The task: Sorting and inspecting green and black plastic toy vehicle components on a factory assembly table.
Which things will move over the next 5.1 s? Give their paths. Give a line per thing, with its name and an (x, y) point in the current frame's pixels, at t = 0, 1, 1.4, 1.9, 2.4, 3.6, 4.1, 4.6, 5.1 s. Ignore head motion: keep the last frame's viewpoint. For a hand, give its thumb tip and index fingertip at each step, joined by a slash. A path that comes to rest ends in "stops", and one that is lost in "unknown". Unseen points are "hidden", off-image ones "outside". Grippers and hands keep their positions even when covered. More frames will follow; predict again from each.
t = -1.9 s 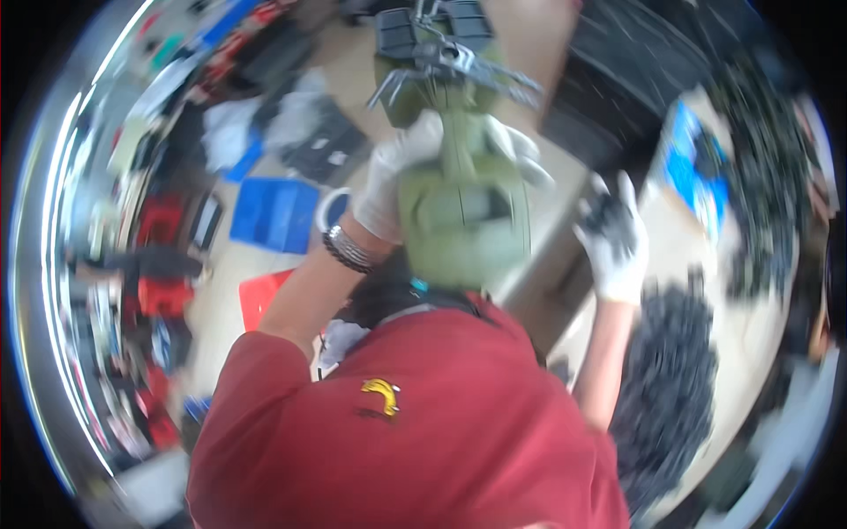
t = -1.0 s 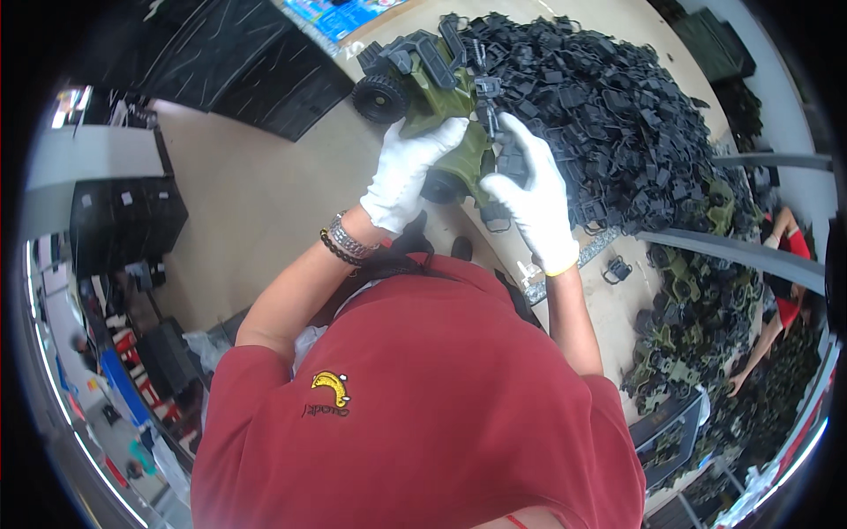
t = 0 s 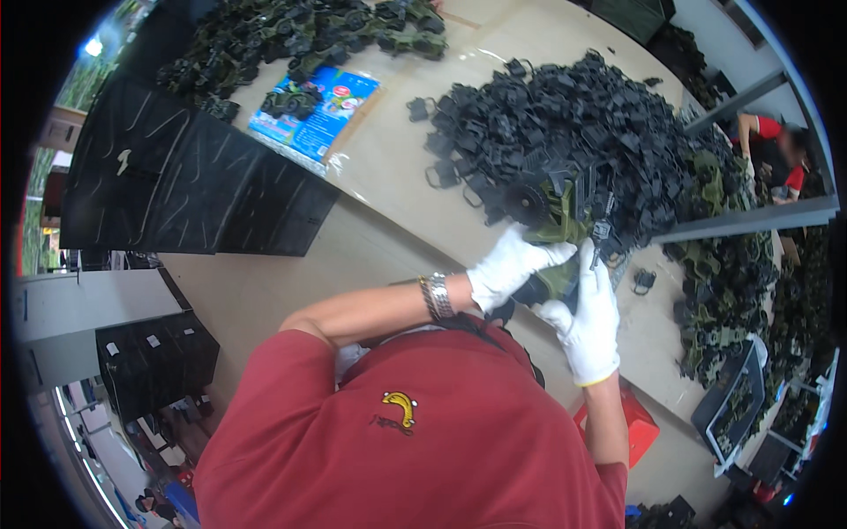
green toy truck: (556, 241) (388, 70) hidden hidden hidden hidden hidden hidden hidden
red plastic stool: hidden hidden (549, 468) (549, 468) (545, 418) (554, 400) (558, 367) stops
left hand: (571, 247)/(573, 226) (352, 60)/(389, 68) (496, 176)/(496, 168) (514, 307)/(542, 313) (596, 307)/(610, 302) (598, 359)/(606, 357) (595, 350)/(607, 346) (598, 358)/(606, 357) (610, 359)/(614, 360)
right hand: (533, 306)/(589, 243) (534, 308)/(568, 282) (618, 355)/(623, 355) (539, 417)/(536, 419) (498, 431)/(494, 433) (496, 392)/(493, 392) (576, 362)/(577, 359) (605, 227)/(606, 221) (552, 305)/(551, 299)

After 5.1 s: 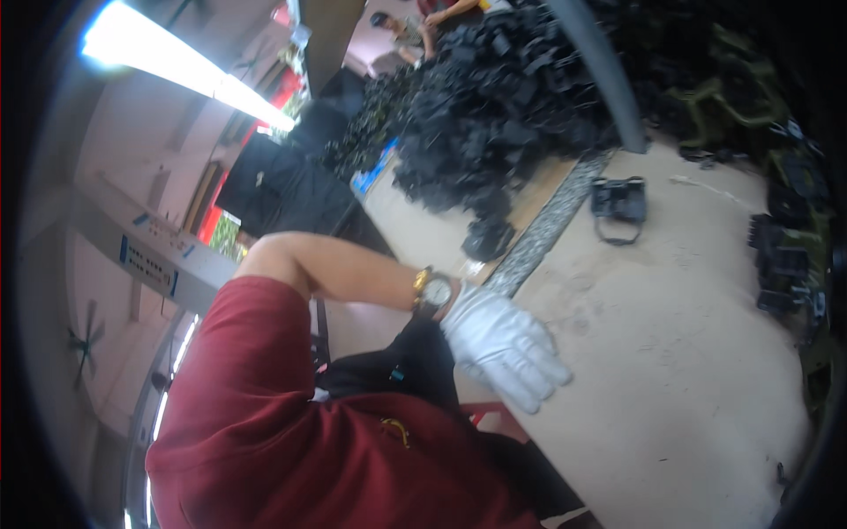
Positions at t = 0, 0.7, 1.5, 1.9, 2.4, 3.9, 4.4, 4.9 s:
green toy truck: hidden hidden (663, 281) (521, 249) (438, 280) (394, 236) (404, 258) (438, 304)
left hand: (503, 388)/(529, 405) (546, 405)/(556, 401) (336, 389)/(357, 318) (335, 286)/(358, 281) (324, 287)/(350, 281) (359, 230)/(369, 230) (333, 262)/(346, 256) (395, 240)/(440, 247)
right hand: (616, 390)/(619, 384) (560, 366)/(575, 352) (352, 377)/(383, 330) (420, 323)/(436, 308) unknown

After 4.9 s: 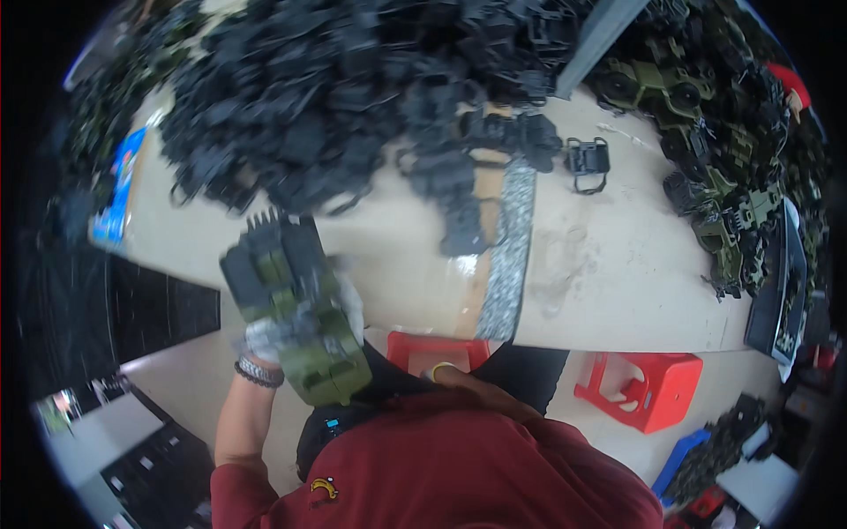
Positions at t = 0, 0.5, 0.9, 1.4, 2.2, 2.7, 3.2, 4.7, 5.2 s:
green toy truck: (294, 311) (338, 277) (348, 252) (362, 250) (334, 295) (479, 283) (495, 283) (440, 273) (373, 265)
black plastic cab part: (588, 161) (588, 161) (588, 161) (574, 148) (641, 275) (593, 322) (565, 359) hidden hidden
left hand: (284, 291)/(336, 259) (334, 246)/(389, 233) (329, 261)/(381, 249) (336, 238)/(390, 229) (280, 290)/(357, 236) (499, 285)/(513, 255) (526, 315)/(517, 274) (408, 279)/(470, 231) (359, 268)/(424, 229)

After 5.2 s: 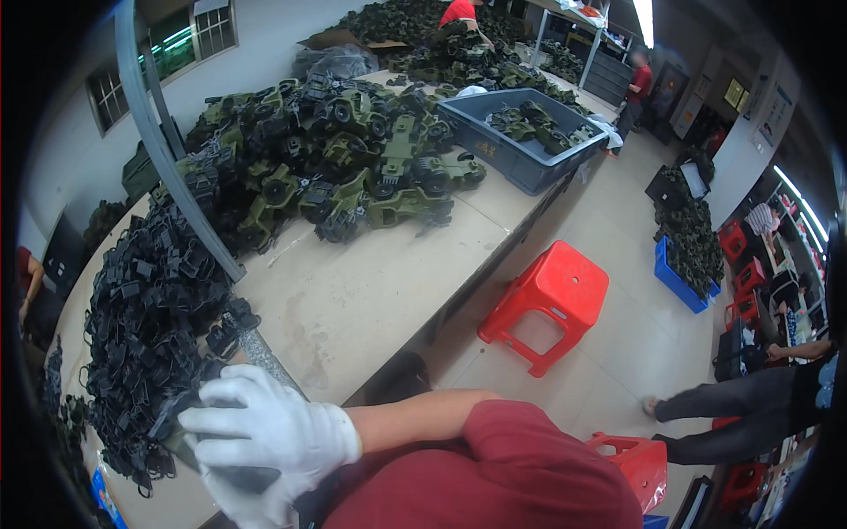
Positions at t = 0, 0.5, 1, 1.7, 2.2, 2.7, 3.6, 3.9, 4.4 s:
green toy truck: (408, 209) (408, 209) (400, 212) (414, 229) (398, 202) (203, 439) (168, 482) (168, 487) (183, 476)
black plastic cab part: hidden hidden hidden hidden hidden hidden (254, 420) (253, 424) (273, 417)
right hand: (256, 491)/(217, 443) (406, 257)/(410, 231) (423, 230)/(436, 199) (435, 216)/(442, 183) (451, 190)/(435, 160) (236, 302)/(223, 266) (266, 439)/(220, 407) (271, 446)/(225, 414) (296, 431)/(241, 406)

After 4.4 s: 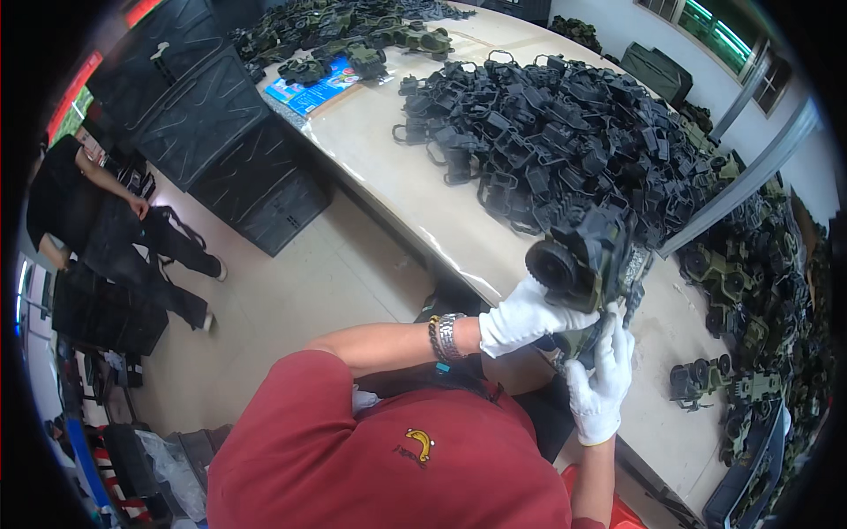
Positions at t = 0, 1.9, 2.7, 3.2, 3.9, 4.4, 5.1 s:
green toy truck: (699, 381) (703, 376) (533, 242) (476, 163) (369, 90) (392, 78) (437, 96)
pile of black plastic parts: (562, 145) (562, 145) (562, 145) (562, 145) (562, 145) (558, 159) (554, 176)
left hand: (587, 317)/(595, 275) (474, 30)/(487, 23) (534, 272)/(548, 248) (477, 145)/(471, 129) (348, 76)/(365, 72) (381, 59)/(395, 62) (420, 90)/(438, 83)
right hand: (571, 363)/(604, 311) (682, 379)/(707, 384) (606, 303)/(643, 277) (581, 276)/(613, 246) (572, 269)/(624, 230) (446, 218)/(438, 179) (513, 252)/(510, 241)

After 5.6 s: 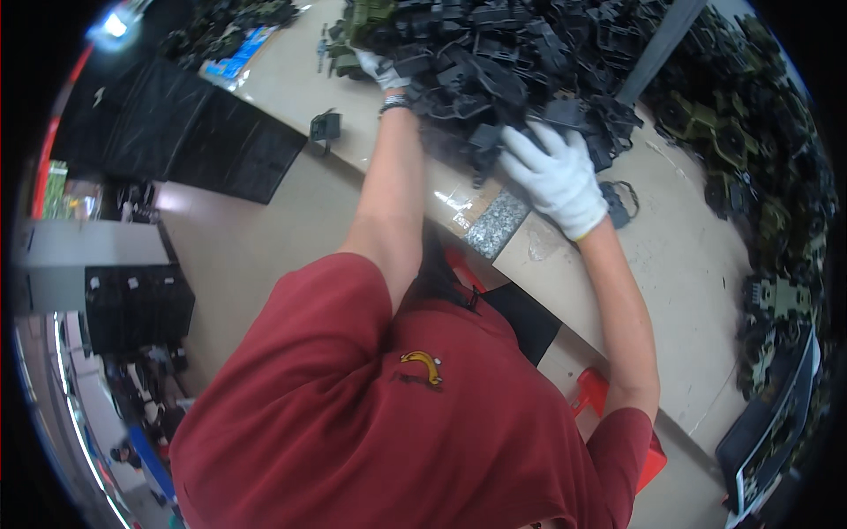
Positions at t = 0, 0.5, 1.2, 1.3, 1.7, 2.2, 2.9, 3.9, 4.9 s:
green toy truck: (355, 37) (387, 56) (453, 59) (458, 59) (469, 54) (492, 49) (467, 41) hidden hidden
pile of black plastic parts: (516, 73) (555, 106) (602, 86) (607, 82) (598, 58) (599, 82) stops
black plastic cab part: hidden hidden hidden hidden (571, 228) (587, 232) (578, 235) (582, 224) (583, 224)
left hand: (336, 39)/(353, 17) (408, 47)/(433, 30) (455, 56)/(488, 52) (460, 57)/(497, 57) (471, 55)/(506, 67) (499, 98)/(506, 96) (463, 115)/(476, 114) (443, 159)/(451, 149) (450, 157)/(460, 149)
right hand: (522, 171)/(509, 153) (637, 196)/(627, 177) (595, 210)/(583, 172) (608, 208)/(599, 169) (639, 209)/(631, 176) (577, 232)/(578, 204) (564, 233)/(586, 206) (577, 232)/(581, 203) (575, 224)/(580, 200)

